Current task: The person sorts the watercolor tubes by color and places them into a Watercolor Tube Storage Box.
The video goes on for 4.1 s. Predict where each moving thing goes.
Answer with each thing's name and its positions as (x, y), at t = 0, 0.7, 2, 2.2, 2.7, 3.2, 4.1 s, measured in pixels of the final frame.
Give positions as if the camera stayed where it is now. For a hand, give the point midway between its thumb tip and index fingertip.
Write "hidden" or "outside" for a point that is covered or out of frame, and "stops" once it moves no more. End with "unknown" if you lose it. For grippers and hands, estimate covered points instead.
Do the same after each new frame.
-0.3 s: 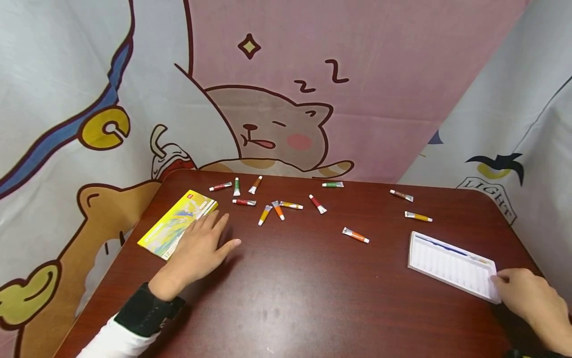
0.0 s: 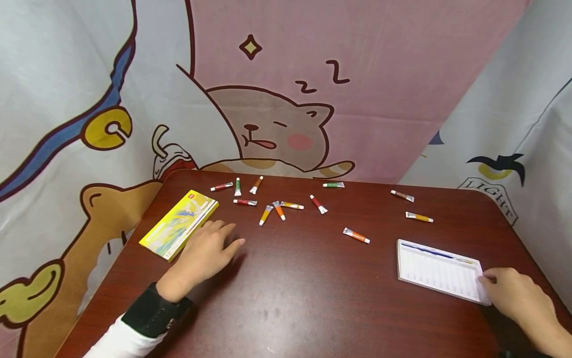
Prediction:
white plastic paint tray: (438, 270) (405, 276) (338, 265) (331, 264) (324, 262) (318, 260) (318, 260)
left hand: (235, 237) (250, 250) (279, 262) (281, 264) (279, 264) (277, 260) (275, 229)

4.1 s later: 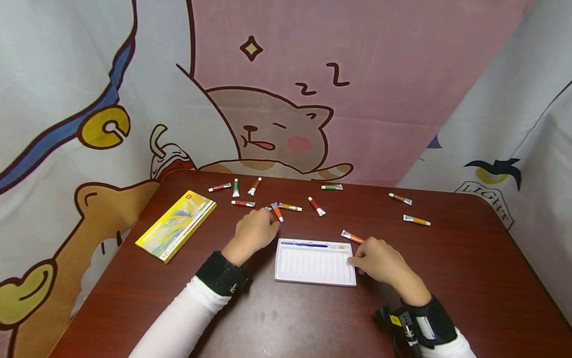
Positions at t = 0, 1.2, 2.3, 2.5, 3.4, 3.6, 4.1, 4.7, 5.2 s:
orange paint tube: (277, 212) (276, 214) (281, 262) stops
left hand: (273, 231) (276, 216) (278, 262) (278, 264) (276, 266) (278, 267) (278, 267) stops

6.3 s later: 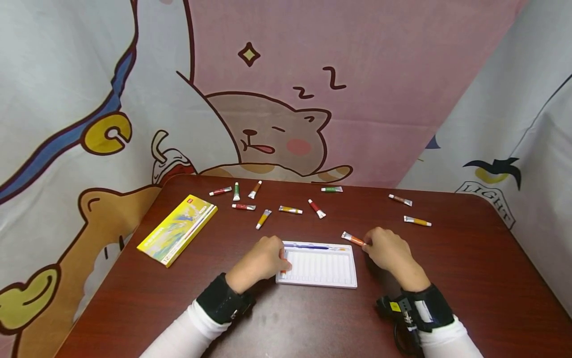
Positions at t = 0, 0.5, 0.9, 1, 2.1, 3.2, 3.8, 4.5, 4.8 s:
orange paint tube: (355, 240) (355, 232) (332, 232) (327, 235) (299, 241) (290, 264) stops
left hand: (282, 270) (284, 263) (304, 240) (307, 240) (298, 248) (286, 270) stops
right hand: (365, 248) (365, 245) (343, 245) (339, 248) (347, 240) (357, 271) stops

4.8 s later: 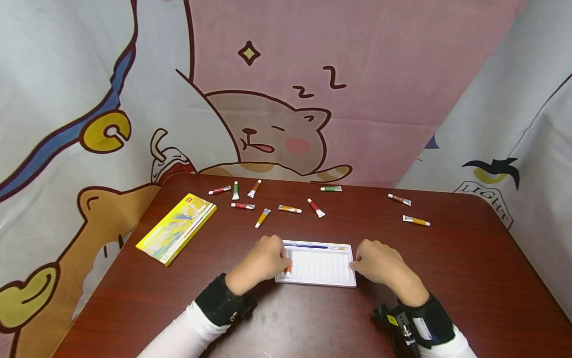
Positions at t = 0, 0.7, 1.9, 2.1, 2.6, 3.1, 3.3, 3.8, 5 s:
yellow paint tube: (263, 218) (263, 218) (263, 218) (263, 218) (263, 218) (263, 218) (263, 218) (263, 218) (278, 227)
left hand: (285, 267) (284, 268) (285, 273) (285, 273) (285, 273) (284, 274) (281, 256) (263, 219) (273, 238)

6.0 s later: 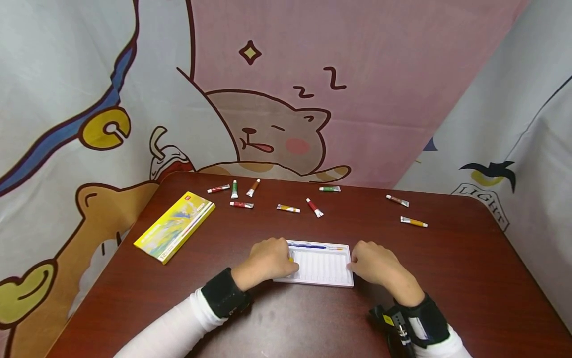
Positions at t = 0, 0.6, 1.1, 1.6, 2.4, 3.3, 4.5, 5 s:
yellow paint tube: (288, 208) (288, 208) (288, 208) (288, 208) (288, 208) (288, 208) (291, 215) (295, 231)
left hand: (285, 270) (286, 272) (286, 272) (289, 273) (289, 273) (283, 225) (286, 221) (293, 235)

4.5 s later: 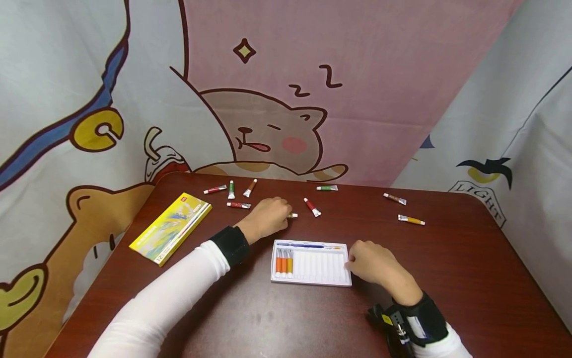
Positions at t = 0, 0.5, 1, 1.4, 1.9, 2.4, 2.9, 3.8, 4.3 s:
yellow paint tube: (289, 215) (293, 231) (296, 266) (295, 265) stops
left hand: (283, 221) (290, 235) (292, 265) (294, 271) (292, 270) (287, 264) (291, 273) stops
right hand: (349, 271) (349, 271) (349, 271) (349, 272) (349, 271) (348, 271) (349, 271) (352, 269) (407, 228)

